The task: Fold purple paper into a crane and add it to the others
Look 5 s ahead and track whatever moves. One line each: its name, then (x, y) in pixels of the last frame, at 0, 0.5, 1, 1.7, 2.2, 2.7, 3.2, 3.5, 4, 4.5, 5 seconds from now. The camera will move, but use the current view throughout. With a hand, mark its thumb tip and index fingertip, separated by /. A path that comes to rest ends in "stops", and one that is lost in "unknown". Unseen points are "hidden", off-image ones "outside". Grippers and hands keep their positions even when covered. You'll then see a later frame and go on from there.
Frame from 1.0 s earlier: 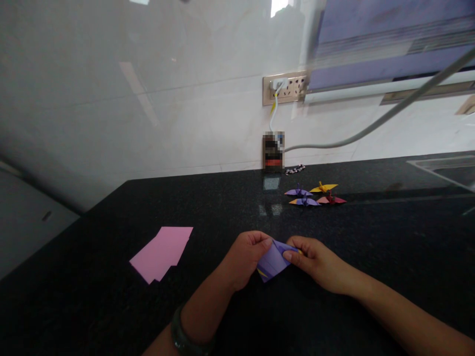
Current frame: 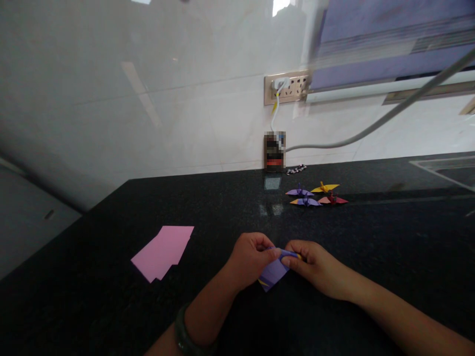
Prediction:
purple origami paper: (275, 271) (276, 268) (277, 272) (265, 254) (281, 260) (282, 259) (281, 256) (277, 250) (280, 237) (285, 251) (278, 252)
left hand: (282, 252)/(276, 256) (279, 246)/(278, 251) (280, 252)/(281, 259) (268, 236)/(264, 244) (276, 238)/(274, 248) (277, 237)/(275, 246) (274, 234)/(273, 244) (270, 231)/(270, 241) (274, 231)/(284, 244) (284, 248)/(290, 253) (276, 240)/(284, 244)
right hand: (284, 259)/(290, 269) (285, 258)/(294, 267) (285, 253)/(285, 264) (307, 238)/(308, 247) (280, 246)/(286, 257) (286, 243)/(287, 238) (304, 220)/(297, 236) (292, 236)/(289, 243) (295, 259)/(279, 253) (291, 241)/(284, 235) (295, 247)/(282, 234)

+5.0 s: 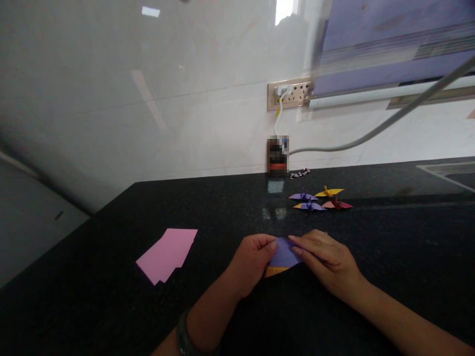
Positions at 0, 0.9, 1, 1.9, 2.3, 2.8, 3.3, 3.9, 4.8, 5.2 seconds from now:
purple origami paper: (282, 256) (276, 257) (276, 257) (274, 256) (273, 256) (273, 256) (274, 256) (277, 257) (273, 256) (279, 258)
left hand: (280, 244)/(288, 249) (275, 242)/(282, 246) (274, 242)/(282, 246) (275, 241)/(281, 243) (274, 241)/(281, 245) (275, 241)/(282, 245) (275, 240)/(281, 246) (284, 246)/(281, 246) (271, 232)/(276, 251) (280, 244)/(278, 248)
right hand: (299, 252)/(286, 238) (299, 261)/(281, 249) (299, 263)/(281, 251) (295, 266)/(279, 250) (296, 266)/(278, 248) (296, 267)/(279, 251) (294, 267)/(279, 251) (293, 267)/(276, 251) (292, 266)/(276, 250) (290, 260)/(279, 252)

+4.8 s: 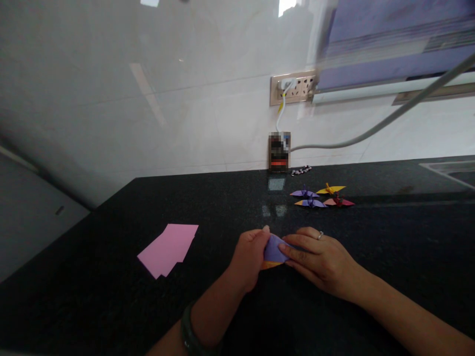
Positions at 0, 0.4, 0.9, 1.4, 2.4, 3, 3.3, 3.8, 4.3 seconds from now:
purple origami paper: (274, 251) (280, 254) (283, 260) (283, 261) (282, 254) (275, 246) (282, 247) stops
left hand: (272, 228)/(278, 247) (281, 239)/(279, 244) (285, 244)/(284, 247) (288, 246)/(287, 250) (281, 239)/(285, 246) (273, 228)/(275, 237) (281, 238)/(280, 241) (280, 237)/(280, 244) (280, 240)/(287, 240)
right hand: (293, 262)/(278, 246) (292, 256)/(281, 248) (287, 252)/(286, 260) (287, 255)/(288, 261) (292, 250)/(296, 264) (294, 241)/(297, 254) (292, 244)/(299, 256) (299, 249)/(288, 230) (300, 252)/(282, 245)

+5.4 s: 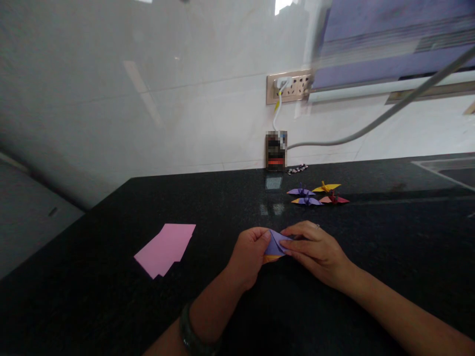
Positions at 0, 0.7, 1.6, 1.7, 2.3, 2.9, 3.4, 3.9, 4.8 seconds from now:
purple origami paper: (274, 245) (272, 246) (272, 246) (272, 246) (272, 249) (271, 249) (285, 257) (288, 264) (292, 266)
left hand: (274, 234)/(280, 238) (272, 233)/(277, 235) (273, 233)/(278, 236) (272, 231)/(278, 237) (274, 233)/(275, 240) (273, 234)/(276, 239) (280, 240)/(283, 248) (284, 245)/(287, 253) (289, 247)/(293, 254)
right hand: (291, 251)/(279, 244) (288, 255)/(275, 248) (289, 257)/(277, 249) (288, 256)/(277, 249) (286, 255)/(273, 249) (286, 257)/(275, 250) (284, 246)/(290, 255) (287, 252)/(296, 259) (290, 254)/(303, 258)

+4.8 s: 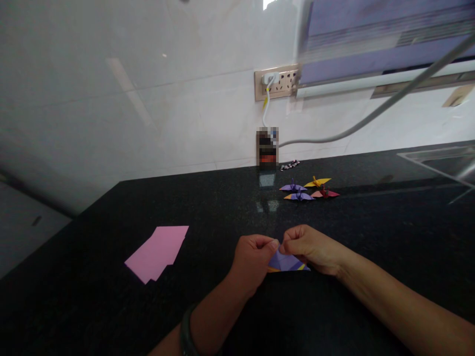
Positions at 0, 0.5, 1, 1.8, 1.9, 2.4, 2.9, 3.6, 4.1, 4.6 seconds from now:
purple origami paper: (284, 261) (276, 253) (269, 249) (272, 254) (274, 260) (273, 255) (280, 239) (274, 250) (279, 259) (277, 257)
left hand: (280, 243)/(284, 250) (273, 237)/(276, 242) (266, 233)/(267, 238) (273, 239)/(269, 242) (277, 242)/(273, 245) (273, 237)/(270, 242) (264, 229)/(267, 232) (274, 239)/(274, 239) (275, 245)/(280, 253) (275, 241)/(278, 249)
right hand: (281, 250)/(294, 253) (284, 251)/(296, 252) (296, 248)/(305, 251) (278, 249)/(284, 254) (276, 249)/(280, 254) (282, 247)/(287, 261) (287, 228)/(279, 243) (282, 239)/(285, 248) (281, 243)/(281, 250) (278, 245)/(281, 253)

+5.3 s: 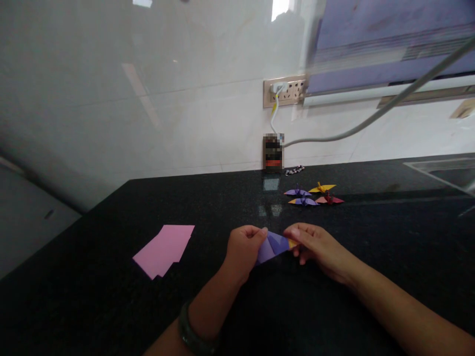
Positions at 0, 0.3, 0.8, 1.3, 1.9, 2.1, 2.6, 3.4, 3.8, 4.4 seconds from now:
purple origami paper: (273, 245) (274, 248) (286, 239) (286, 236) (276, 228) (280, 226) (272, 250) (282, 238) stops
left hand: (268, 229)/(268, 239) (270, 231)/(270, 241) (275, 236)/(275, 241) (273, 236)/(274, 240) (263, 226)/(266, 228) (267, 228)/(271, 230) (270, 231)/(274, 244) (273, 232)/(276, 238) (273, 232)/(279, 240) (269, 230)/(275, 238)
right hand: (287, 234)/(287, 242) (280, 247)/(289, 254) (280, 245)/(280, 246) (279, 251)/(284, 260) (283, 250)/(276, 237) (286, 245)/(279, 242) (295, 249)/(275, 241) (288, 244)/(282, 242) (288, 247)/(282, 246) (290, 242)/(281, 242)

